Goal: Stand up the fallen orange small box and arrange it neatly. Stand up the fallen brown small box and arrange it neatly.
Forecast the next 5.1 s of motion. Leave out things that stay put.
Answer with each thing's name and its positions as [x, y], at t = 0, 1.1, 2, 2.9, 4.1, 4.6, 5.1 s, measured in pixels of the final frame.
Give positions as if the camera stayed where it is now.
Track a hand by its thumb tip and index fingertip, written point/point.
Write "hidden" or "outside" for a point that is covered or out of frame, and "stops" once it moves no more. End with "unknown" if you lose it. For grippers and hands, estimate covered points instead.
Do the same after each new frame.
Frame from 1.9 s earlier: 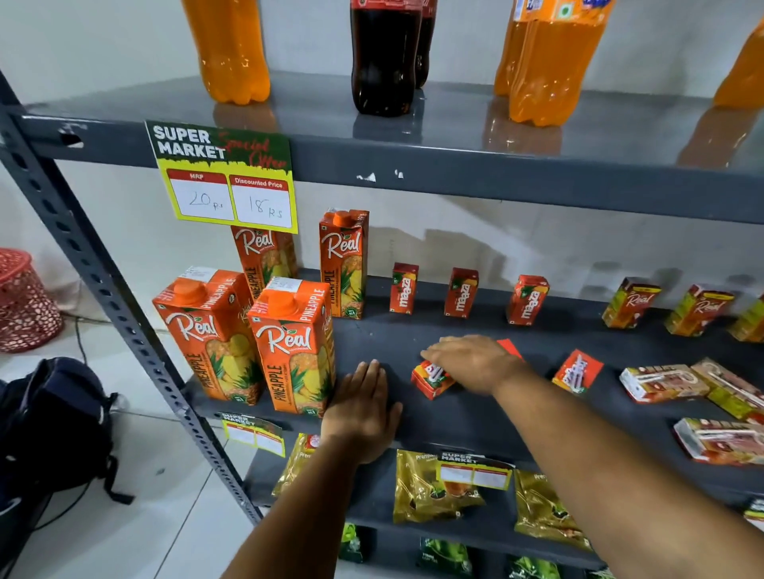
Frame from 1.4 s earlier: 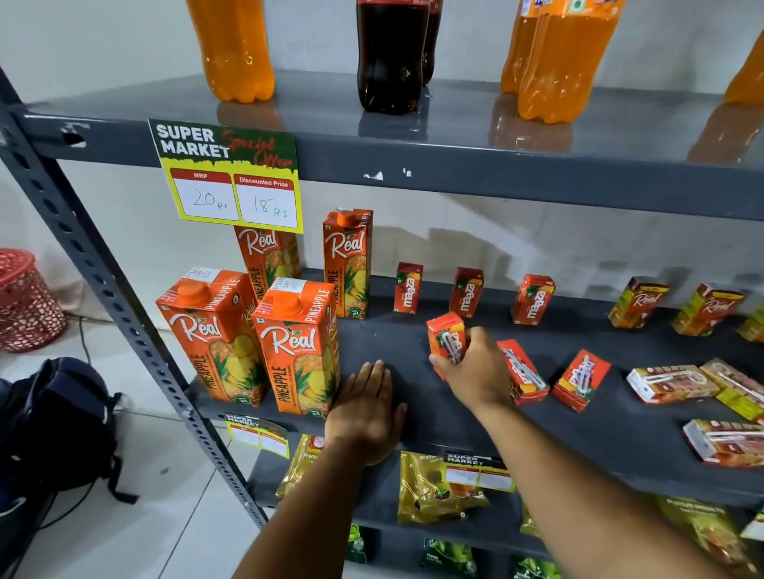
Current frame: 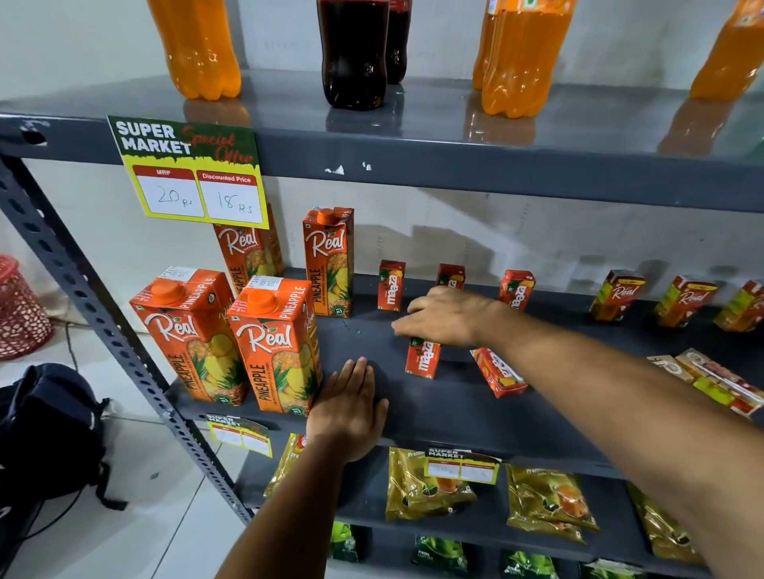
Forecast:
small orange Maaza juice box: [499, 371] [484, 355] stops
small orange Maaza juice box: [563, 377] [563, 377] [563, 377] [562, 351] [546, 359] stops
small brown Real juice box: [720, 381] [720, 381] [720, 381] [720, 381] [720, 381] [720, 381] outside
left hand: [385, 396]/[368, 359] [386, 395]/[367, 358] [385, 395]/[367, 358] [389, 397]/[368, 362] [388, 395]/[369, 369] [637, 427]/[608, 386] [634, 424]/[602, 386]
right hand: [444, 337]/[399, 324] [487, 360]/[467, 336] [451, 330]/[490, 331] [539, 352]/[573, 349] [619, 328]/[580, 289] [749, 392]/outside outside

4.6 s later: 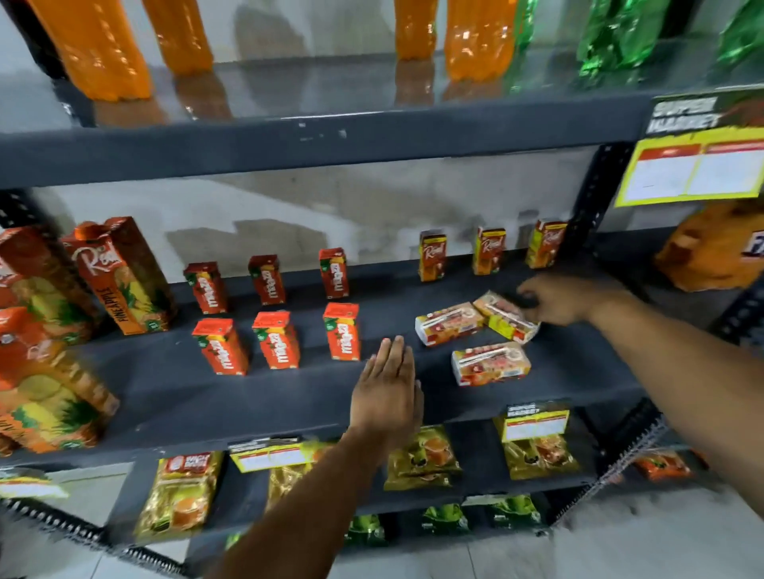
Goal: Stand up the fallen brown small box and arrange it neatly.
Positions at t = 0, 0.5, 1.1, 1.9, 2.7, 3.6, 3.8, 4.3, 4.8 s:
small brown Real juice box: [506, 316] [526, 293] [550, 295] [566, 297] stops
small brown Real juice box: [491, 363] [491, 363] [491, 363] [493, 362] [511, 308] [513, 315] [508, 312] stops
small brown Real juice box: [449, 324] [449, 324] [449, 324] [449, 324] [449, 324] [449, 324] [449, 324] [446, 325] [434, 305]
left hand: [418, 375]/[403, 343] [430, 371]/[410, 343] stops
right hand: [516, 320]/[529, 312] [546, 297]/[537, 284] [563, 281]/[527, 270] [513, 369]/[480, 321] [492, 327]/[526, 312] [506, 293]/[497, 277] [518, 296]/[493, 290] [464, 322]/[446, 304] [427, 312]/[432, 272]

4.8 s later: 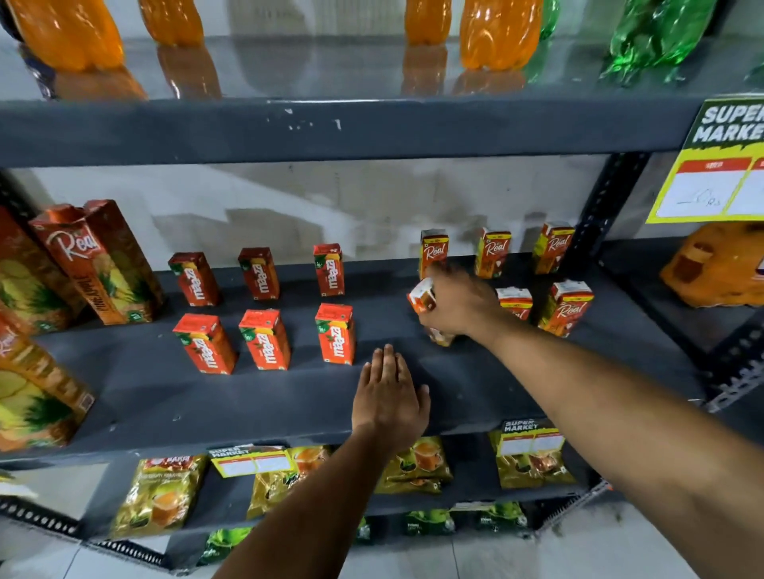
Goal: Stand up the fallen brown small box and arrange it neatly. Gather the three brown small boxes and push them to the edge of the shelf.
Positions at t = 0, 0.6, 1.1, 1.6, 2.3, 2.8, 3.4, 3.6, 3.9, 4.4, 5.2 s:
small brown Real juice box: [565, 308] [565, 308] [565, 308] [565, 308] [567, 309] [541, 314] [571, 332] [600, 349] [606, 358] stops
small brown Real juice box: [513, 306] [513, 306] [513, 306] [513, 306] [513, 306] [515, 314] [542, 333] [571, 351] [578, 361] stops
small brown Real juice box: [430, 310] [426, 319] [435, 319] [444, 319] [446, 316] [476, 317] [502, 338] [528, 356] [531, 361] stops
left hand: [423, 382]/[394, 347] [423, 380]/[394, 346] [423, 380]/[394, 345] [422, 381]/[395, 347] [449, 356]/[425, 318] [486, 349]/[468, 319] [522, 372]/[500, 337] [542, 389]/[517, 351] [549, 394]/[524, 361] [551, 400]/[531, 362] [553, 402]/[525, 364]
right hand: [422, 318]/[430, 276] [394, 308]/[434, 303] unknown

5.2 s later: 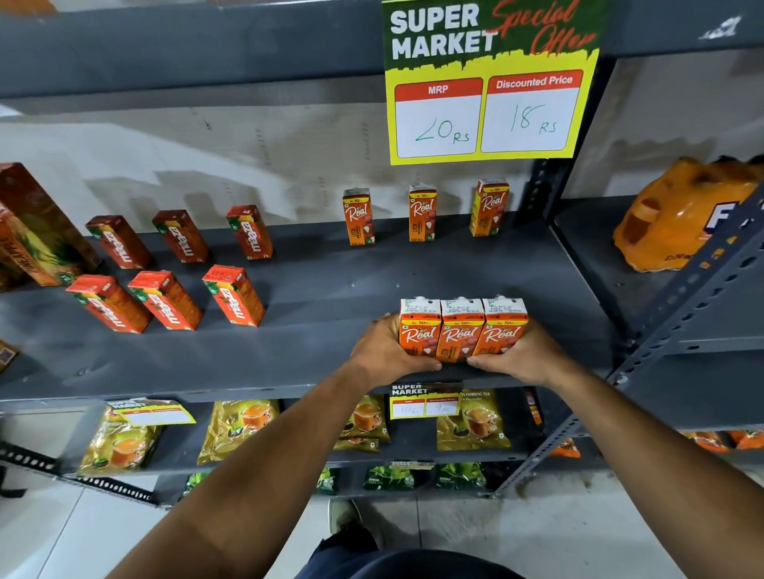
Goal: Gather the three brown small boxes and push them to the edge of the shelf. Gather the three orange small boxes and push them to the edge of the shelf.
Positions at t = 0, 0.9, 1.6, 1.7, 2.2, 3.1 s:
small orange Maaza juice box: [109, 303] [109, 303] [109, 303] [109, 303] [132, 300] [117, 343]
small orange Maaza juice box: [165, 300] [165, 300] [165, 300] [165, 300] [165, 300] [134, 343]
small orange Maaza juice box: [234, 295] [234, 295] [234, 295] [234, 295] [223, 296] [173, 338]
left hand: [441, 367]/[423, 329] [393, 371]/[367, 302] [129, 324]/[45, 302] [120, 322]/[56, 289] [139, 317]/[132, 290] [118, 377]/[116, 337]
right hand: [468, 363]/[471, 331] [522, 412]/[523, 384] [282, 377]/[290, 311] [258, 342]/[284, 276] [210, 324]/[220, 298] [163, 379]/[175, 341]

